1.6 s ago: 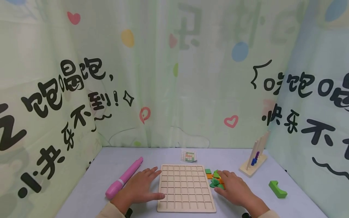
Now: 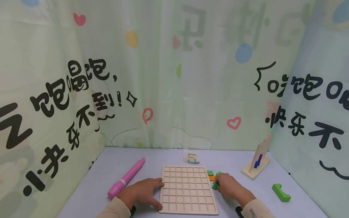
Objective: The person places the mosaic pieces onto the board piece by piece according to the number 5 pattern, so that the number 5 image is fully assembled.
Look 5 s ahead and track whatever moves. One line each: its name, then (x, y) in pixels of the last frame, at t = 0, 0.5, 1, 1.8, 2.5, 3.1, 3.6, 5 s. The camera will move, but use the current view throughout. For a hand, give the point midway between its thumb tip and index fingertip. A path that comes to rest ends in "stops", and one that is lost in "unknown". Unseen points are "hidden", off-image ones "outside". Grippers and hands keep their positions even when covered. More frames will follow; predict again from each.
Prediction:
right hand: (220, 186) (221, 187) (219, 184) (203, 178) (189, 171) (183, 171) (183, 171) (215, 179)

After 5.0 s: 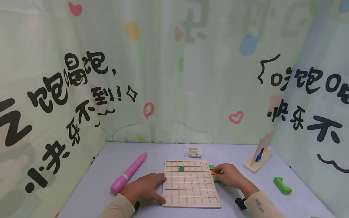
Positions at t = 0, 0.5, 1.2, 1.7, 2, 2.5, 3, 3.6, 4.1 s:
orange square mosaic tile: hidden hidden (231, 183) (228, 182) (222, 179) (206, 174) (188, 172) (181, 172) (181, 174)
right hand: (217, 173) (231, 180) (232, 183) (231, 180) (224, 177) (208, 173) (192, 171) (185, 170) (186, 171)

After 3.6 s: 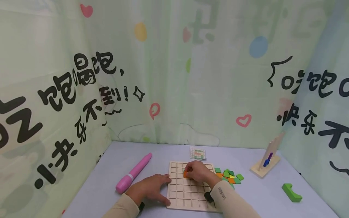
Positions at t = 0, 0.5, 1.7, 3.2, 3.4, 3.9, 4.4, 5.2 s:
orange square mosaic tile: (231, 180) (231, 180) hidden (231, 182) (231, 181) (229, 182) (220, 180) (195, 179)
right hand: (190, 172) (190, 173) (216, 174) (234, 180) (234, 180) (234, 179) (225, 177) (200, 177)

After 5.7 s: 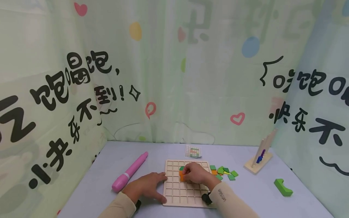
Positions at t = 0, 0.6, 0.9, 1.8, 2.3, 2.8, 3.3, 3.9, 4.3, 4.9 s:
orange square mosaic tile: (214, 173) (214, 173) (214, 173) (214, 173) (214, 173) (214, 173) (214, 173) (215, 173) (217, 172) (203, 174)
right hand: (188, 175) (187, 176) (187, 176) (201, 172) (215, 171) (217, 170) (218, 172) (218, 173) (220, 170) (206, 172)

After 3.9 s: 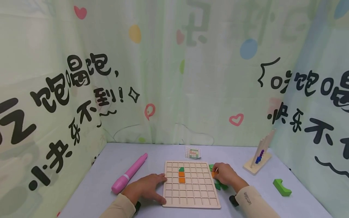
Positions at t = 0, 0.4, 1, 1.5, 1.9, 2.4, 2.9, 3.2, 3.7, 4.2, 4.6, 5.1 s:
orange square mosaic tile: (214, 174) (216, 173) (202, 175) (190, 178) stops
right hand: (218, 173) (219, 171) (206, 173) (195, 176) (193, 176) (193, 177) (196, 174) (206, 170) (220, 170) (226, 173) stops

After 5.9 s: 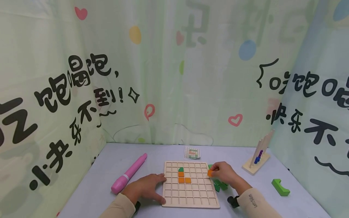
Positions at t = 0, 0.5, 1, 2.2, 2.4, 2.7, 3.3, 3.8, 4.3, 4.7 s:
orange square mosaic tile: (210, 173) (198, 177) (194, 180) stops
light green square mosaic tile: (233, 174) (233, 174) (233, 174) (233, 174) (233, 174) (232, 174) (231, 174) (230, 172) (229, 171) (217, 170)
right hand: (215, 171) (203, 174) (199, 177) (201, 173) (209, 172) (224, 169) (236, 173) (235, 172) (234, 170) (222, 168)

